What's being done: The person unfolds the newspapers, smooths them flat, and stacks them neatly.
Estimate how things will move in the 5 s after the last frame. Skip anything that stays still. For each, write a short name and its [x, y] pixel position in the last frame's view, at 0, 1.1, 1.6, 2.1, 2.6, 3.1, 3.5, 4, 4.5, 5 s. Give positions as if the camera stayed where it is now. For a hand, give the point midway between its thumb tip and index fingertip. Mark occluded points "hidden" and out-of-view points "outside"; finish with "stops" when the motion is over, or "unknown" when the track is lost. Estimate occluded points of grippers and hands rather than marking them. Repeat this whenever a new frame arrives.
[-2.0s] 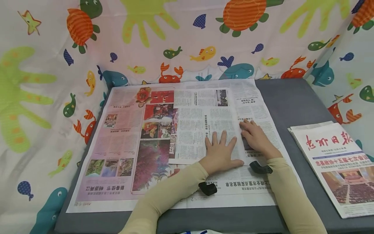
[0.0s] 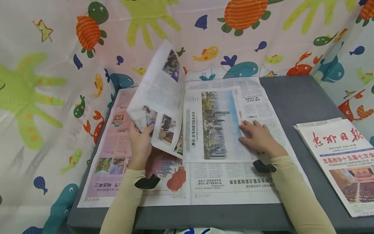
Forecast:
newspaper with city skyline photos: [190, 120] [190, 124] [192, 124] [192, 124] [192, 125] [189, 132] [190, 141] [196, 143] [197, 138] [197, 135]
left hand: [151, 119] [106, 138] [170, 117] [192, 118] unknown
right hand: [240, 131] [248, 130] [232, 131] [221, 146] [222, 145] [223, 134] [221, 127] [215, 118] [206, 131] [205, 137]

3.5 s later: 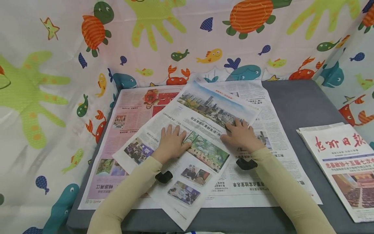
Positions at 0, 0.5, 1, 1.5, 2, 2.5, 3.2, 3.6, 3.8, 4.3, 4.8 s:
newspaper with city skyline photos: [193, 143] [199, 145] [200, 140] [200, 136] stops
left hand: [190, 137] [197, 150] [196, 141] unknown
right hand: [224, 129] [218, 120] [209, 133] [208, 138] [208, 138] [194, 141] [165, 155] [165, 153] [167, 151] [171, 149] [178, 143]

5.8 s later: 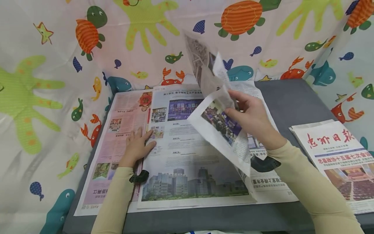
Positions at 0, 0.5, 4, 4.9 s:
newspaper with city skyline photos: [205, 136] [218, 133] [186, 142] [185, 141]
left hand: [155, 135] [156, 134] [138, 130] [152, 128]
right hand: [226, 101] [274, 95] [295, 118] [239, 121]

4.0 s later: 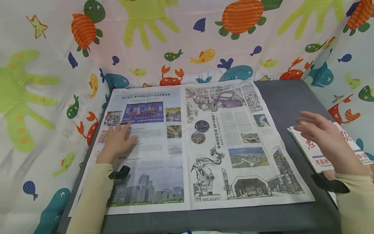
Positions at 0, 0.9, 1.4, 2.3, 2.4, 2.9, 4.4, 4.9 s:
newspaper with city skyline photos: [184, 142] [182, 133] stops
newspaper with red masthead: [327, 159] [327, 159] [327, 159] [327, 159] [327, 159] [327, 159] [333, 148] [278, 107]
left hand: [136, 129] [150, 127] [149, 127] unknown
right hand: [295, 118] [238, 121] [237, 120] unknown

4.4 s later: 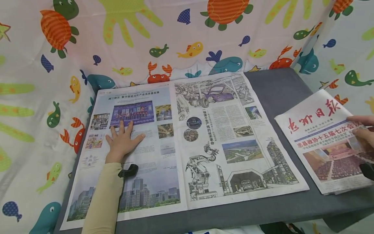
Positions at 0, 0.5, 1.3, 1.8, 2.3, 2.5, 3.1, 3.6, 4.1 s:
newspaper with red masthead: [324, 140] [270, 103] [198, 131] [204, 131] stops
right hand: [350, 119] [287, 92] [216, 121] [223, 121] [225, 118] [217, 114] [184, 148] [184, 150] [188, 140]

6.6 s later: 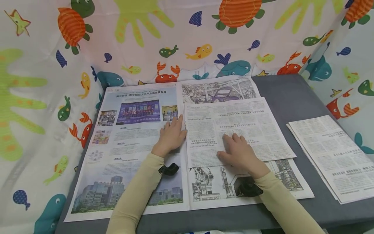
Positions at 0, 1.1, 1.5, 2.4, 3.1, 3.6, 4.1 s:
newspaper with red masthead: [237, 132] [228, 130] [222, 129] [223, 123] stops
left hand: [187, 123] [204, 149] [214, 161] [228, 176] [188, 128] stops
right hand: [222, 143] [215, 130] [204, 128] [192, 138] [193, 144] [192, 147] [195, 141]

